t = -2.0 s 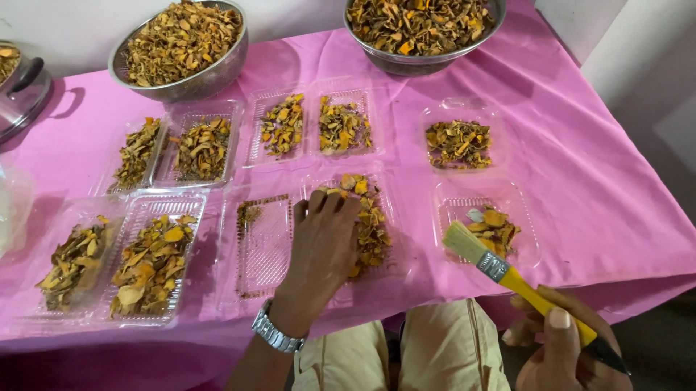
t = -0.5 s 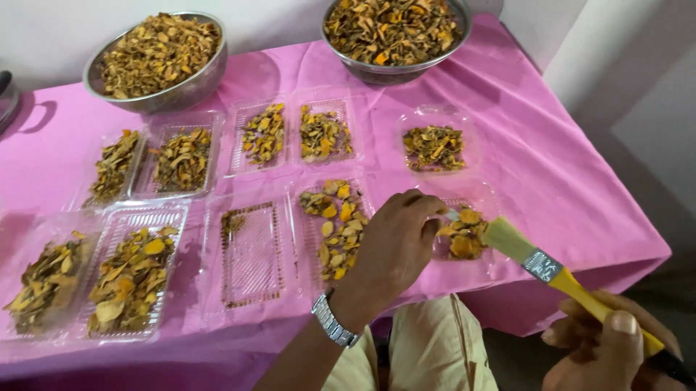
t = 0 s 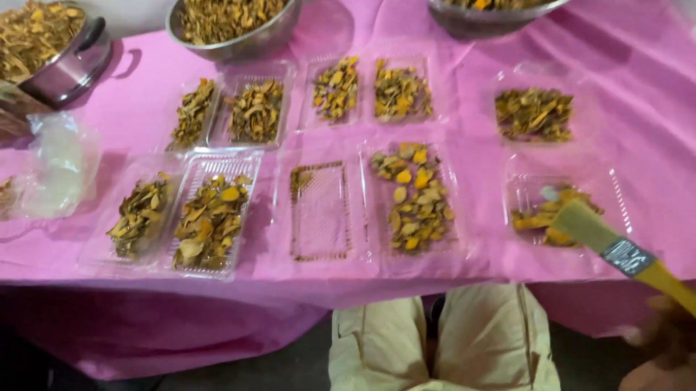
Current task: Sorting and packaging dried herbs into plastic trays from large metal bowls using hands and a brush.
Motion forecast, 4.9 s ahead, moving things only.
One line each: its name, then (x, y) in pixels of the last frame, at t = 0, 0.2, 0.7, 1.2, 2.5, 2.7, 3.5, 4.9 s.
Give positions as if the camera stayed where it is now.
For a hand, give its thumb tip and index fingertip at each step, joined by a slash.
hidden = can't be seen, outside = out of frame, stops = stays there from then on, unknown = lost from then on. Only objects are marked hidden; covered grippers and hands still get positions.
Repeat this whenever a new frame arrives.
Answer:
yellow-handled paintbrush: (650, 274) (635, 287) (631, 292) (575, 287) (538, 290) (535, 289) (499, 264) (596, 278)
right hand: (689, 316)/(672, 302) outside/(681, 300) (693, 318)/(669, 304) (629, 302)/(601, 292) (577, 298)/(556, 286) (574, 297)/(553, 285) (519, 288)/(508, 271) (641, 292)/(620, 280)

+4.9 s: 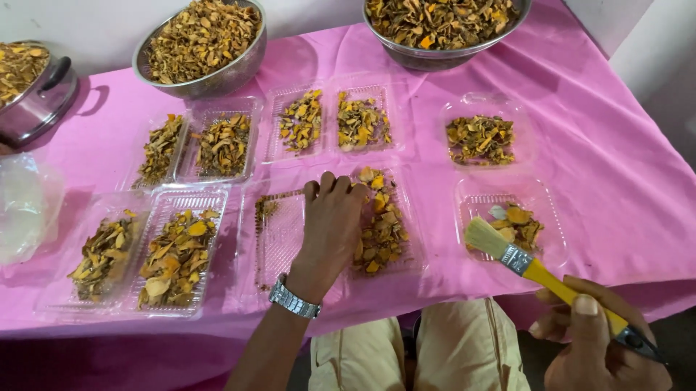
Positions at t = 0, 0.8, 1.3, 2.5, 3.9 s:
yellow-handled paintbrush: (550, 282) (461, 270) (611, 290) (500, 280) (580, 294)
yellow dried herb slice: hidden (389, 223) (507, 234) stops
orange dried herb slice: hidden hidden hidden (380, 219) (495, 226)
left hand: (339, 212)/(363, 196) (376, 235)/(382, 231) (480, 224)/(484, 218) (374, 220)/(379, 221) (385, 227)/(390, 214)
right hand: (588, 293)/(571, 282) (480, 288)/(474, 267) (658, 311)/(635, 291) (521, 290)/(500, 280) (627, 306)/(607, 296)

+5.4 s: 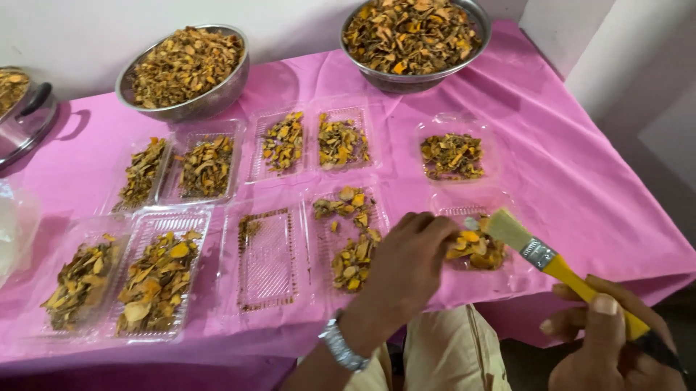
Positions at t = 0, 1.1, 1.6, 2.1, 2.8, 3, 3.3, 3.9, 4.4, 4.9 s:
yellow-handled paintbrush: (572, 280) (499, 287) (476, 289) (447, 289) (586, 282) (569, 280) (569, 285) (467, 285) (596, 282) (578, 279)
small dried herb slice: hidden hidden (356, 243) (369, 251) hidden hidden hidden hidden hidden hidden
small dried herb slice: hidden hidden hidden hidden hidden hidden hidden (385, 248) (480, 237) hidden
left hand: (452, 245)/(454, 239) (359, 255)/(360, 245) (353, 245)/(358, 233) (367, 252)/(369, 240) (367, 233)/(375, 226) (365, 256)/(375, 235) (372, 249)/(377, 242) (378, 245)/(383, 235) (480, 244)/(484, 239) (354, 275)/(363, 246)
right hand: (605, 289)/(591, 278) (528, 297)/(516, 284) (496, 297)/(485, 283) (471, 299)/(457, 287) (632, 292)/(611, 284) (608, 286)/(589, 279) (605, 295)/(589, 287) (488, 304)/(475, 286) (633, 300)/(616, 285) (616, 290)/(600, 277)

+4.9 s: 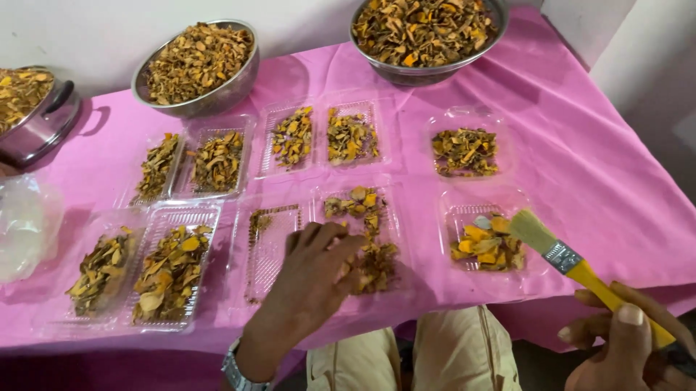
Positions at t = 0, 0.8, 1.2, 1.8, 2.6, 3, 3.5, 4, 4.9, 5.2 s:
yellow-handled paintbrush: (594, 282) (572, 289) (549, 290) (449, 295) (577, 287) (410, 225) (370, 235) (388, 237) (352, 217) (379, 239)
small pile of dried herb slices: (367, 241) (367, 241) (367, 241) (367, 241) (367, 241) (367, 241) (347, 254) (350, 252) (359, 252) (353, 263)
left hand: (359, 272)/(368, 242) (332, 258)/(346, 247) (339, 256)/(350, 254) (363, 255)/(370, 242) (342, 212)/(352, 196) (360, 313)/(349, 271) (346, 306)/(355, 300) (347, 306)/(353, 294) (346, 310)/(353, 300) (347, 309)/(352, 300)
right hand: (635, 295)/(618, 281) (603, 298)/(589, 288) (583, 303)/(568, 289) (464, 310)/(455, 292) (613, 296)/(593, 285) (407, 237)/(398, 211) (386, 256)/(377, 232) (404, 252)/(395, 227) (361, 233)/(345, 210) (395, 264)/(376, 236)

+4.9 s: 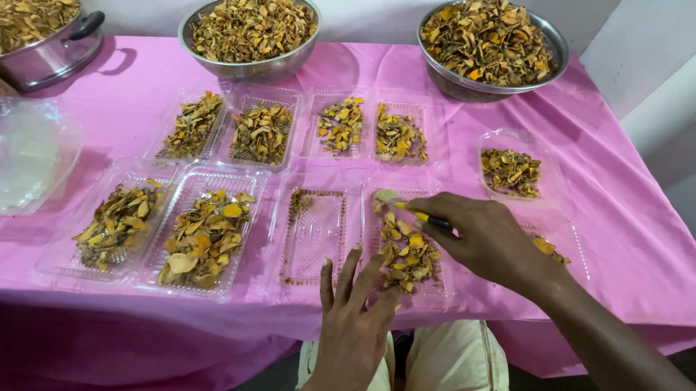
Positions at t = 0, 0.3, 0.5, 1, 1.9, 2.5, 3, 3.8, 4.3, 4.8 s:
yellow-handled paintbrush: (415, 213) (453, 239) (491, 240) (511, 275) (567, 286) (629, 310) (600, 307) (649, 309) (632, 307) (573, 300)
small pile of dried herb slices: (407, 250) (408, 259) (424, 261) stops
left hand: (393, 304)/(403, 295) (396, 304)/(403, 295) (387, 272)/(394, 253) (380, 253)/(398, 242) (456, 225)/(463, 223) (395, 232)/(418, 219) (406, 236)/(420, 234) (515, 238)/(519, 240) (401, 223)/(410, 223) (414, 228)/(420, 227)
right hand: (424, 231)/(408, 205) (469, 265)/(449, 236) (502, 275)/(495, 241) (515, 301)/(522, 272) (586, 303)/(569, 292) (676, 331)/(653, 316) (640, 330)/(618, 314) (685, 330)/(653, 312) (671, 325)/(652, 314) (600, 316)/(576, 302)

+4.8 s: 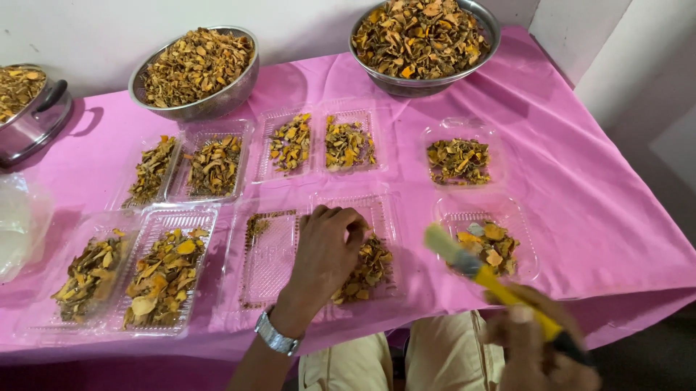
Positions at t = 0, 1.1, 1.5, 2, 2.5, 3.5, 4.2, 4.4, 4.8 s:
yellow-handled paintbrush: (498, 287) (567, 279) (537, 292) (440, 294) (601, 300) (461, 304) (596, 302) (601, 305) (561, 290)
left hand: (360, 234)/(366, 232) (327, 270)/(351, 257) (342, 246)/(350, 247) (369, 249)/(375, 246) (463, 237)/(468, 232) (358, 260)/(359, 257) (449, 242)/(451, 243) (441, 243)/(437, 239) (329, 294)/(340, 278)
right hand: (519, 301)/(505, 287) (606, 294)/(593, 280) (561, 307)/(546, 294) (459, 302)/(456, 286) (641, 321)/(625, 303) (482, 321)/(471, 306) (642, 317)/(626, 306) (649, 323)/(632, 312) (604, 308)/(588, 292)

